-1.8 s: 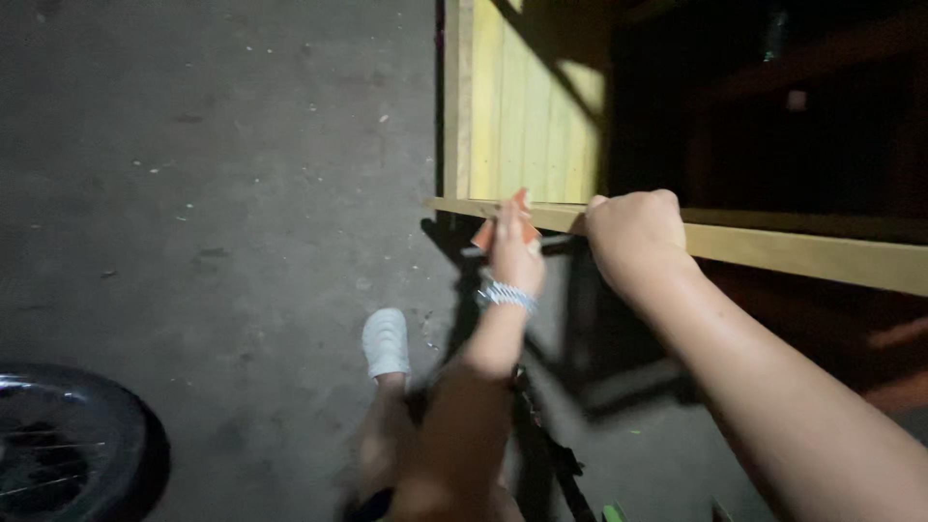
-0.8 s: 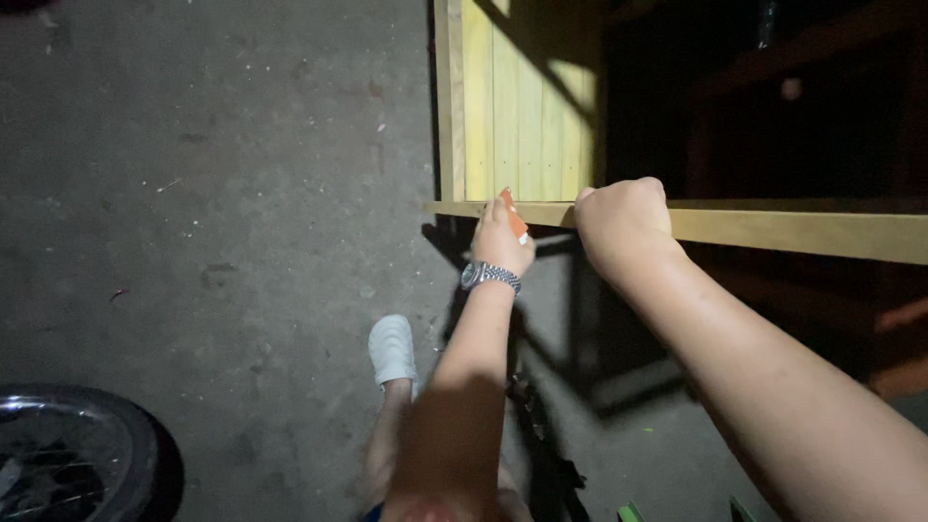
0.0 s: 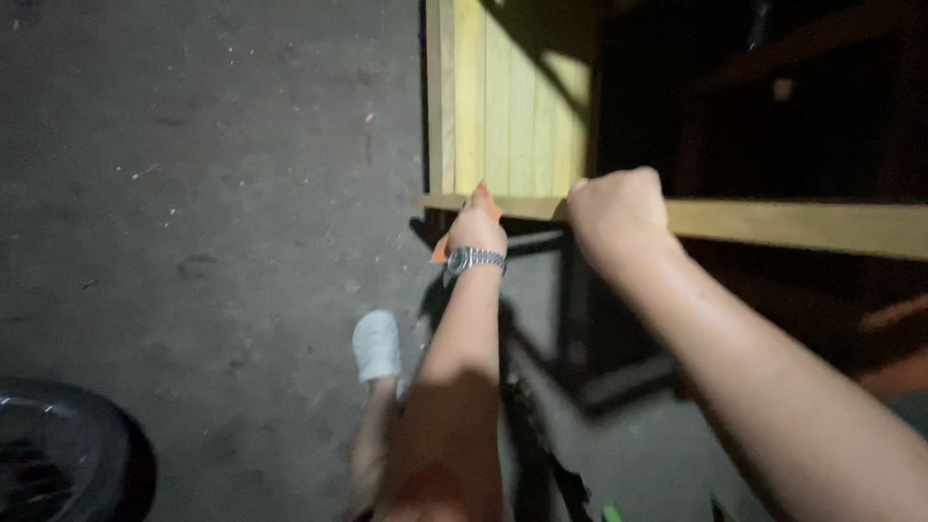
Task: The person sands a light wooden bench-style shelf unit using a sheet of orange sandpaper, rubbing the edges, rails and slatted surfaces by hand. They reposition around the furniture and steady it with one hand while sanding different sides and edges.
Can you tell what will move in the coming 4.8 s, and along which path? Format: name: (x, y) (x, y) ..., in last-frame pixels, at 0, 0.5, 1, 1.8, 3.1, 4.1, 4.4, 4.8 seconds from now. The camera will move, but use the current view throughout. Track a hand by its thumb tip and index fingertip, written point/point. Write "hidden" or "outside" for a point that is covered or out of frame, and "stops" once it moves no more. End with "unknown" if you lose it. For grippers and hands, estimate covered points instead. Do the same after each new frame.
orange sandpaper sheet: (473, 223) (482, 223) (500, 228) (477, 225) (467, 225) (486, 223) (491, 226) (519, 235)
left hand: (491, 203)/(483, 204) (497, 230)/(489, 189) (506, 233)/(499, 199) (490, 220)/(484, 191) (484, 222)/(482, 189) (503, 215)/(506, 192) (512, 221)/(515, 188) (534, 213)/(523, 196)

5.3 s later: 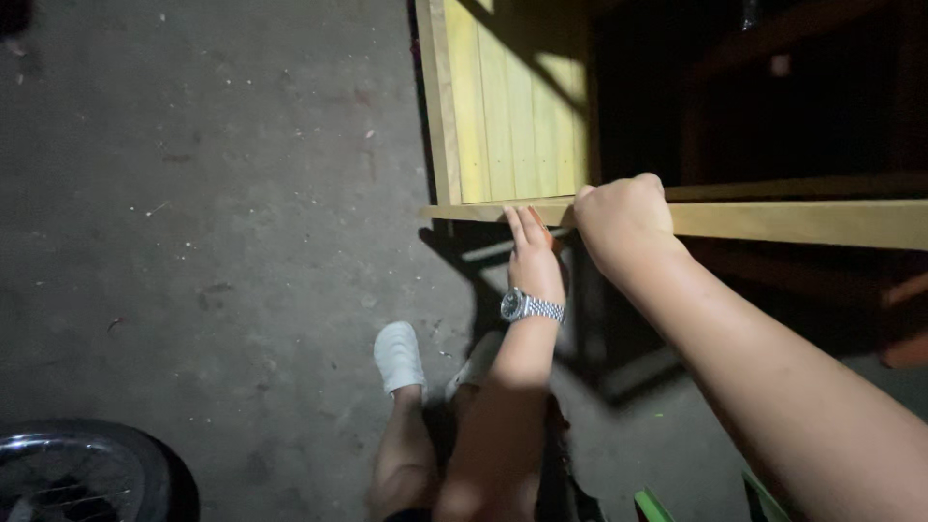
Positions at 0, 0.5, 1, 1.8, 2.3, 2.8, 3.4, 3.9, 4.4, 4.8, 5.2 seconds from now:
orange sandpaper sheet: (539, 236) (456, 361) (570, 464) outside hidden hidden (691, 335) (576, 351) (677, 287) outside (869, 441)
left hand: (542, 241)/(519, 205) (442, 340)/(426, 297) (564, 404)/(549, 301) unknown
right hand: (601, 222)/(601, 209) (625, 272)/(625, 250) (684, 430)/(703, 302) outside unknown

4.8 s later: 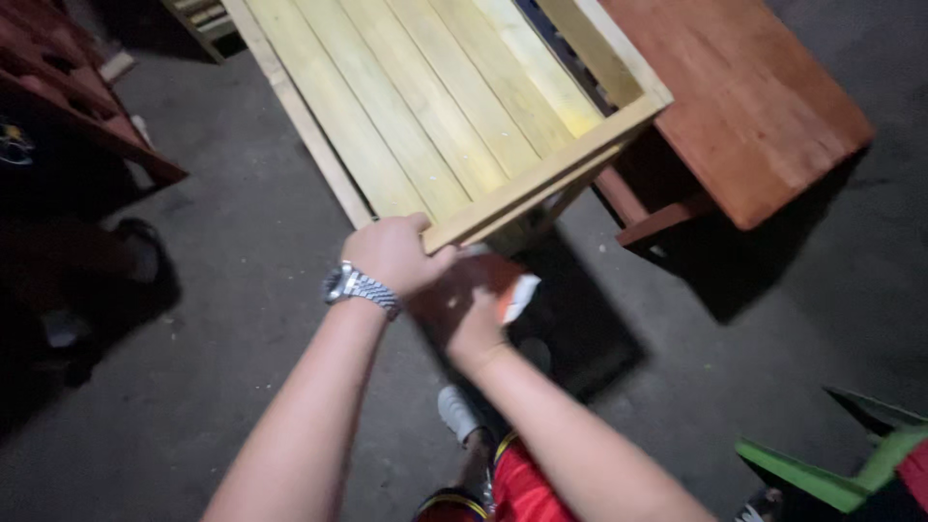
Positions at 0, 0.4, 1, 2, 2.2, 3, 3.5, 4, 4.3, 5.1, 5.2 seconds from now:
orange sandpaper sheet: (499, 286) (580, 230) (540, 259) (508, 311) (498, 321) (506, 313) (576, 236) (481, 279) (570, 217) (501, 274) (518, 255)
left hand: (455, 252)/(425, 242) (449, 252)/(425, 236) (449, 255)/(425, 232) (380, 272)/(386, 269) (437, 298)/(401, 279) (475, 301)/(476, 296) (470, 302)/(466, 280) (425, 266)/(405, 253) (428, 260)/(406, 250) (446, 255)/(424, 238) (449, 252)/(423, 241)
right hand: (431, 296)/(435, 261) (520, 218)/(531, 198) (490, 262)/(488, 229) (531, 307)/(503, 274) (520, 316)/(489, 289) (604, 301)/(519, 270) (563, 251)/(566, 207) (411, 282)/(421, 241) (510, 228)/(510, 202) (453, 290)/(444, 261) (484, 272)/(474, 245)

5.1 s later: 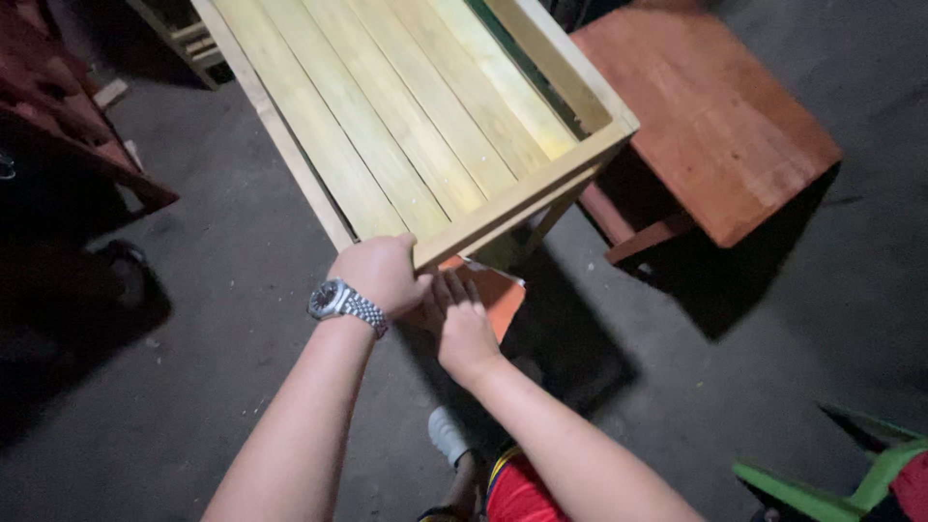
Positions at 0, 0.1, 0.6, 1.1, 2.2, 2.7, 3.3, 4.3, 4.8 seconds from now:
orange sandpaper sheet: (486, 294) (502, 276) (592, 245) (580, 287) (515, 209) (474, 240) (403, 255) (405, 240) (407, 239)
light wooden shelf unit: (413, 128) (413, 128) (427, 85) (418, 79) (300, 120) (243, 155) (201, 184) (204, 195) (199, 192)
left hand: (428, 277)/(407, 260) (431, 274)/(406, 263) (427, 281)/(400, 268) (556, 197)/(531, 181) (439, 255)/(411, 249) (426, 205)/(403, 214) (351, 248)/(332, 269) (347, 221)/(342, 265) (344, 222)/(335, 264)
right hand: (438, 311)/(429, 283) (469, 292)/(459, 266) (560, 237)/(567, 203) (591, 255)/(591, 241) (519, 197)/(499, 178) (475, 231)/(457, 215) (409, 266)/(395, 235) (405, 239)/(381, 233) (408, 245)/(395, 242)

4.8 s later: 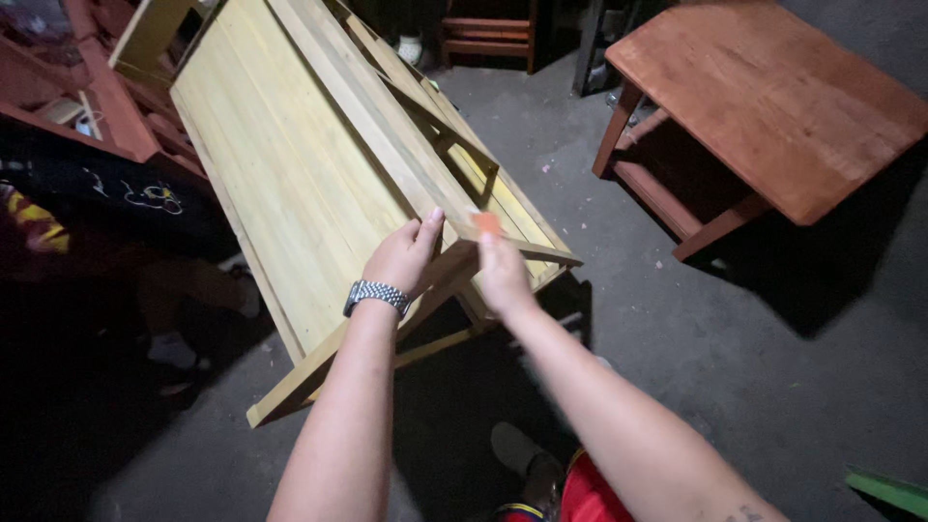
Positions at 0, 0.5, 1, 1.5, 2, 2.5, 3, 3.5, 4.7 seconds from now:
orange sandpaper sheet: (486, 232) (464, 230) (475, 240) (486, 242) (436, 260) (439, 241) (415, 215) (404, 187) (414, 251)
light wooden shelf unit: (348, 186) (345, 190) (350, 181) (352, 184) (360, 177) (347, 174) (330, 177) (321, 166) (322, 169)
left hand: (437, 215)/(428, 255) (437, 214)/(429, 253) (428, 233)/(420, 264) (414, 238)/(417, 262) (379, 257)/(380, 275) (373, 250)/(373, 271) (384, 255)/(382, 267) (386, 248)/(370, 246) (367, 247)/(341, 261)
right hand: (488, 235)/(475, 236) (477, 241)/(460, 233) (478, 241)/(461, 227) (479, 242)/(456, 247) (423, 285)/(410, 249) (452, 284)/(414, 258) (432, 238)/(390, 239) (413, 211)/(371, 207) (443, 272)/(403, 285)

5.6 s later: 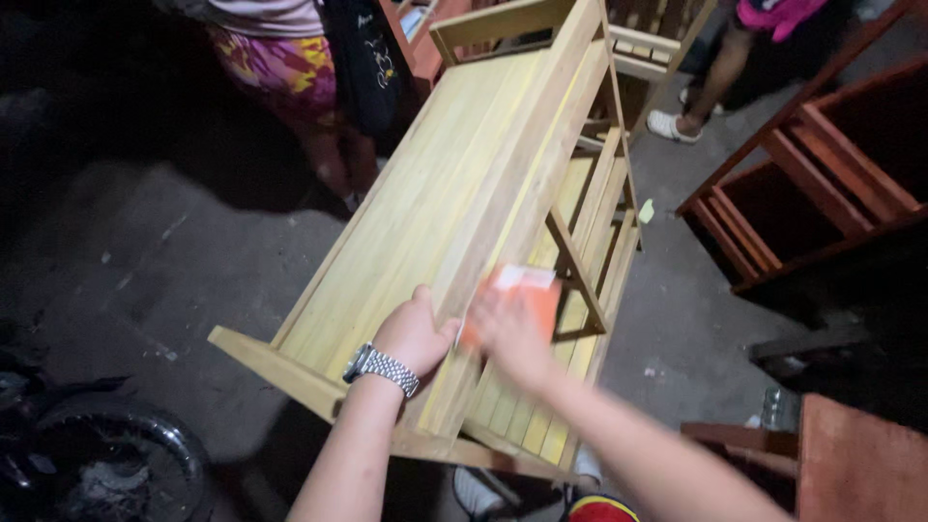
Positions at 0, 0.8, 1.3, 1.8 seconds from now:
orange sandpaper sheet: (512, 307) (476, 288) (491, 314) (508, 291)
left hand: (457, 324)/(426, 305) (438, 265)/(414, 286) (437, 277)/(409, 298) (441, 274)/(413, 293)
right hand: (493, 339)/(470, 305) (483, 321)/(455, 307) (487, 334)/(470, 306) (496, 311)/(498, 266)

